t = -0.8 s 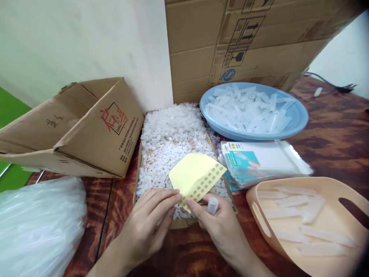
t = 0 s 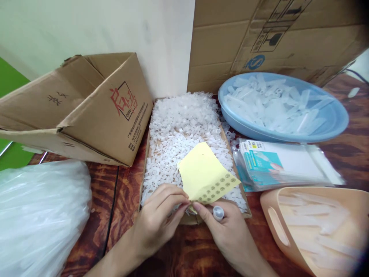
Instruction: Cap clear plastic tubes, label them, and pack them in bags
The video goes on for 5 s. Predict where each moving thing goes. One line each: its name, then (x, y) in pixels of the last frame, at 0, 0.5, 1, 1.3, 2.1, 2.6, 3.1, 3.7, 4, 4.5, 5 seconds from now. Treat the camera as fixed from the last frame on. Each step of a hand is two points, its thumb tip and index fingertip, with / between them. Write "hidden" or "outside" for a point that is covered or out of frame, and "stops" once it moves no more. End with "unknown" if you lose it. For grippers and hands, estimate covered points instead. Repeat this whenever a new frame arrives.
yellow sticker sheet: (206, 175) (207, 176) (214, 173) stops
clear plastic tube: (219, 213) (220, 214) (255, 230) (202, 224) (202, 224) (205, 223) (206, 222) (208, 220) stops
left hand: (185, 204)/(191, 204) (183, 204)/(188, 205) (183, 205)/(183, 211) (191, 220)/(191, 225) (197, 223)/(196, 226) (194, 230)/(199, 218) (193, 231)/(204, 226) (196, 234)/(206, 221) (197, 234)/(207, 221) (196, 231)/(208, 222) (192, 229)/(206, 216)
right hand: (194, 202)/(210, 226) (194, 203)/(212, 226) (227, 207)/(230, 217) (195, 216)/(195, 229) (197, 217)/(197, 229) (195, 219)/(198, 230) (197, 218)/(198, 229) (201, 217)/(201, 227) (200, 212)/(201, 225) (199, 215)/(201, 227) (203, 215)/(201, 226)

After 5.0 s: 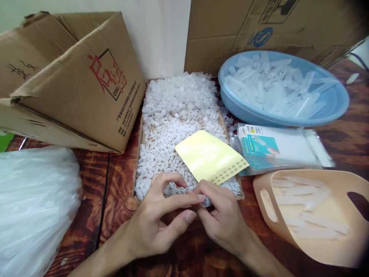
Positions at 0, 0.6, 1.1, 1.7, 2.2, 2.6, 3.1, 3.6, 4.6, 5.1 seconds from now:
clear plastic tube: (206, 202) (204, 202) (205, 201) (204, 201) (205, 200) (204, 200) (212, 202) (211, 202) (284, 211) (301, 190)
left hand: (187, 212)/(201, 200) (189, 214)/(204, 204) (187, 212)/(202, 204) (187, 213)/(201, 206) (187, 211)/(202, 202) (185, 207)/(199, 191) (186, 210)/(200, 194) (189, 216)/(206, 199) (184, 202)/(203, 195) (164, 180)/(170, 177)
right hand: (198, 198)/(196, 208) (196, 196)/(196, 208) (194, 195)/(195, 208) (194, 196)/(196, 208) (198, 198)/(197, 208) (195, 195)/(199, 208) (207, 199)/(216, 217) (200, 209)/(209, 217) (278, 204)/(271, 210) (298, 105)/(291, 108)

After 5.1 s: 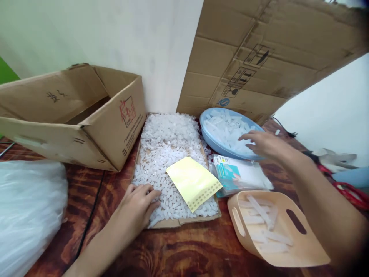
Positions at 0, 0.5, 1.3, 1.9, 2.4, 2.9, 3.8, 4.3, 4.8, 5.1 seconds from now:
clear plastic tube: hidden (262, 156) (173, 206) (176, 220) (181, 223) (188, 214) (188, 210) (186, 202) (186, 199) (181, 198)
left hand: (156, 200)/(161, 197) (156, 192)/(161, 190) (164, 195)/(160, 194) (165, 197)/(160, 216) (175, 199)/(169, 220) (143, 167)/(140, 168) (138, 172)/(146, 167) (154, 175)/(156, 174) (153, 189)/(165, 183) (159, 194)/(165, 188)
right hand: (247, 146)/(244, 147) (242, 147)/(239, 140) (173, 207)/(165, 195) (174, 217)/(167, 213) (179, 218)/(175, 226) (183, 211)/(179, 214) (182, 206)/(179, 205) (181, 202)/(177, 197) (184, 200)/(173, 186) (181, 203)/(177, 192)

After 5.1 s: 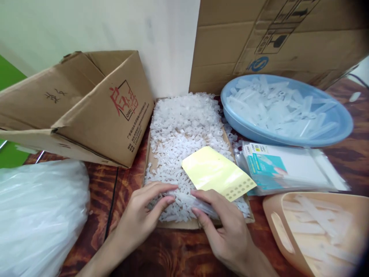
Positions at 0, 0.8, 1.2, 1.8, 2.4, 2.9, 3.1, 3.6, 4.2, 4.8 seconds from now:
yellow sticker sheet: (217, 174) (217, 174) (217, 174) (217, 174) (214, 177) (213, 176) (211, 171) (221, 187) (226, 187) (223, 186)
clear plastic tube: (197, 204) (193, 207) (197, 207) (214, 271) (297, 229) (289, 227) (279, 228) (235, 219) (228, 221) (227, 222)
left hand: (170, 197)/(177, 190) (177, 206)/(185, 199) (179, 211)/(190, 203) (199, 255)/(216, 256) (210, 213)/(222, 199) (217, 208)/(218, 186) (208, 195)/(214, 185) (204, 218)/(203, 193) (186, 210)/(195, 210) (186, 209)/(193, 214)
right hand: (198, 209)/(191, 197) (201, 208)/(197, 195) (207, 201)/(199, 202) outside/(174, 276) (260, 219)/(263, 211) (253, 203)/(248, 204) (244, 201)/(238, 207) (203, 207)/(196, 211) (197, 205)/(193, 205) (198, 205)/(192, 205)

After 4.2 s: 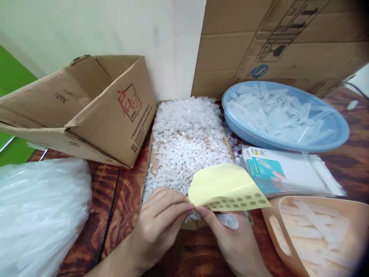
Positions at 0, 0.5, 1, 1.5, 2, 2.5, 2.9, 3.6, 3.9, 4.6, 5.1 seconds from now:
yellow sticker sheet: (227, 189) (224, 187) (220, 185) (217, 193) (217, 194) (216, 193) (223, 197) stops
clear plastic tube: (228, 221) (226, 222) (227, 219) (206, 227) (206, 226) (207, 224) (209, 224) (211, 223) stops
left hand: (187, 209)/(196, 209) (187, 208)/(194, 212) (181, 208)/(187, 215) (192, 224)/(196, 232) (193, 224)/(196, 231) (196, 221)/(199, 226) (196, 227)/(203, 226) (197, 227)/(209, 225) (197, 225)/(208, 220) (196, 229)/(211, 229) (198, 226)/(211, 223)
right hand: (198, 205)/(193, 205) (198, 205)/(192, 205) (198, 203)/(195, 215) (198, 211)/(191, 217) (198, 213)/(188, 212) (202, 216)/(190, 214) (197, 213)/(185, 212) (196, 212)/(184, 211) (199, 214)/(184, 207) (195, 211)/(185, 214) (197, 211)/(183, 207)

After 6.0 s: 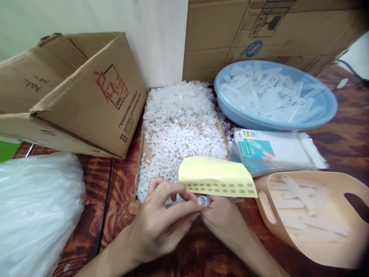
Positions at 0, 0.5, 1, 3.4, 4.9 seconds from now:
yellow sticker sheet: (217, 177) (216, 177) (216, 177) (209, 186) (209, 186)
left hand: (187, 207)/(201, 207) (187, 207)/(200, 206) (186, 207)/(201, 205) (169, 184)/(175, 185) (171, 175)/(166, 174)
right hand: (186, 190)/(180, 193) (188, 192)/(180, 193) (188, 193)/(179, 195) (264, 114)/(254, 120) (186, 183)/(186, 182)

